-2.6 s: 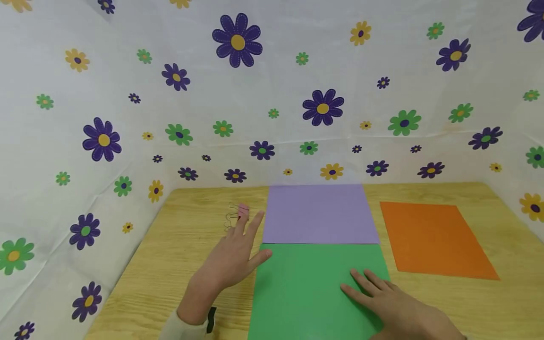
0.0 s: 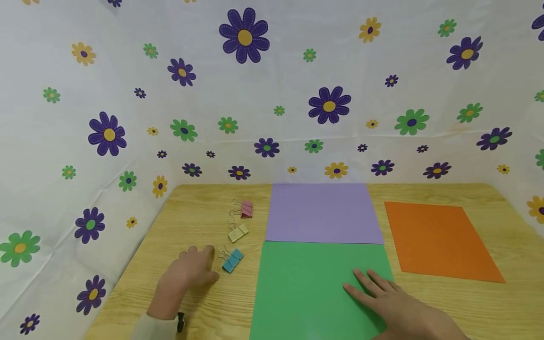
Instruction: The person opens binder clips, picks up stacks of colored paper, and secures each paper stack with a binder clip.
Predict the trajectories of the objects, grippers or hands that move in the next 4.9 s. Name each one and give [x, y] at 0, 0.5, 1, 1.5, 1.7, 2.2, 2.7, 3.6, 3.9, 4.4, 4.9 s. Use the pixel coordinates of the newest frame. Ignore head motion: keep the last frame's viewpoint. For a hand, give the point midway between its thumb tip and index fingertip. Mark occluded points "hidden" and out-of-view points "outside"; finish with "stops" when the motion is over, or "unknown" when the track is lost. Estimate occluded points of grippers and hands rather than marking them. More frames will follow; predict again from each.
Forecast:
left hand: [212, 259] [217, 256] [223, 244] [220, 250] [220, 251] [220, 252] stops

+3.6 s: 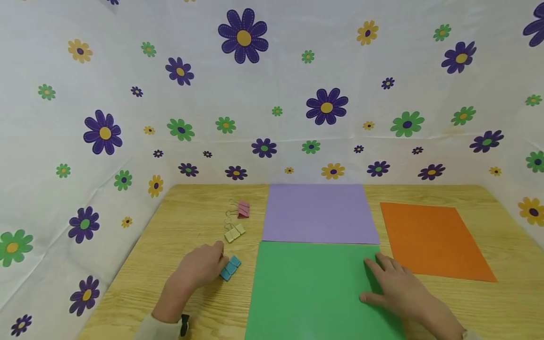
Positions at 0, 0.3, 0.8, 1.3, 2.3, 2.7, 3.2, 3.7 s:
green paper stack: [320, 290] [321, 293] [320, 293] [320, 293] [323, 291] [329, 288] [333, 282] [330, 277]
right hand: [348, 273] [349, 274] [349, 271] [349, 264] [354, 258] [362, 260] [361, 261] [356, 261]

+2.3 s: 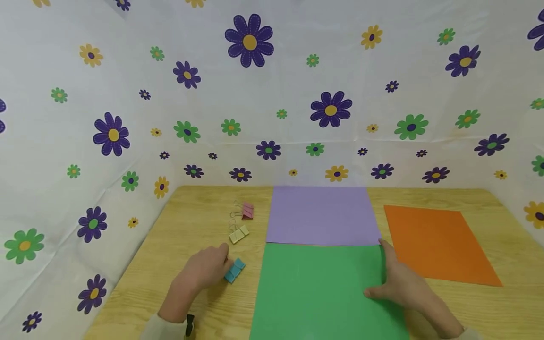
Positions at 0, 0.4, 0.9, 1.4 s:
green paper stack: [327, 293] [333, 290] [337, 284] [334, 279]

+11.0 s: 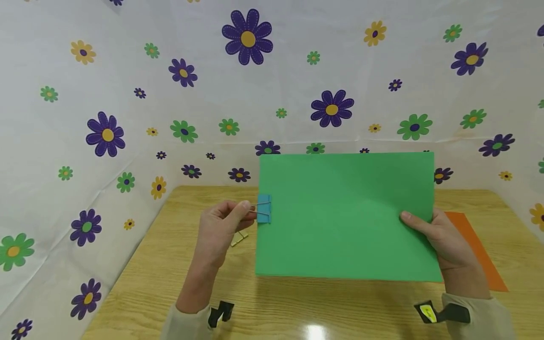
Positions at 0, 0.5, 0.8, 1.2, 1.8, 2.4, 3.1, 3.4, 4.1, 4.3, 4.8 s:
green paper stack: [348, 215] [342, 215] [341, 216] [338, 220] [339, 231] [335, 256] [333, 278] [333, 286] [331, 300] stops
blue binder clip: [264, 209] [260, 208] [259, 208] [257, 211] [261, 221] [261, 246] [262, 268] [265, 279] [264, 292] stops
left hand: [242, 206] [239, 205] [238, 205] [237, 207] [241, 217] [241, 241] [243, 262] [244, 270] [242, 284] stops
right hand: [382, 207] [380, 208] [379, 210] [378, 218] [379, 231] [374, 252] [375, 277] [381, 287] [383, 301] stops

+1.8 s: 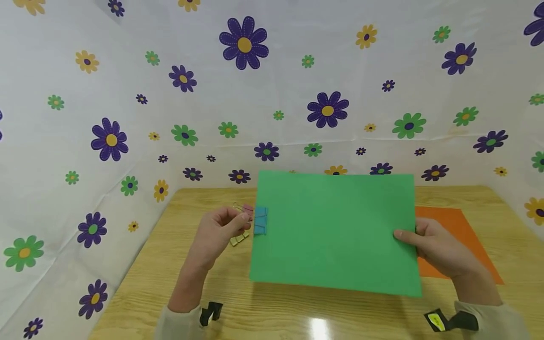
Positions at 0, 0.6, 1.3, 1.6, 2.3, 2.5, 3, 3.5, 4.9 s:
green paper stack: [336, 229] [333, 252] [331, 274] [332, 281] [330, 295] stops
blue binder clip: [260, 220] [261, 245] [263, 266] [265, 276] [264, 289] [264, 289] [264, 285] [264, 287] [265, 282]
left hand: [241, 216] [241, 239] [243, 260] [245, 268] [243, 281] [243, 282] [245, 279] [245, 277] [245, 271]
right hand: [375, 227] [371, 249] [372, 272] [378, 282] [380, 296] [379, 296] [380, 297] [382, 297] [375, 278]

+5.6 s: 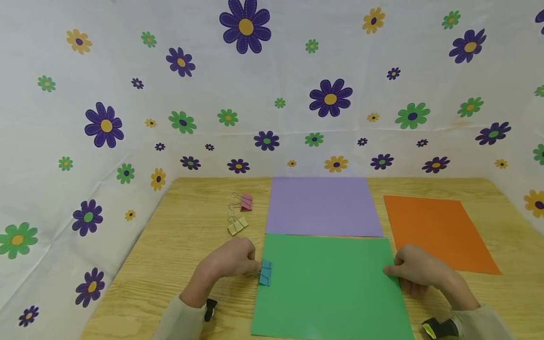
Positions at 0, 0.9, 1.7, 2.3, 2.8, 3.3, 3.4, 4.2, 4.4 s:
left hand: [246, 262] [248, 260] [252, 260] [252, 255] [250, 258] [249, 258] [248, 258] [248, 237] [248, 224]
right hand: [376, 271] [376, 271] [376, 268] [374, 266] [374, 267] [373, 268] [372, 267] [359, 233] [352, 218]

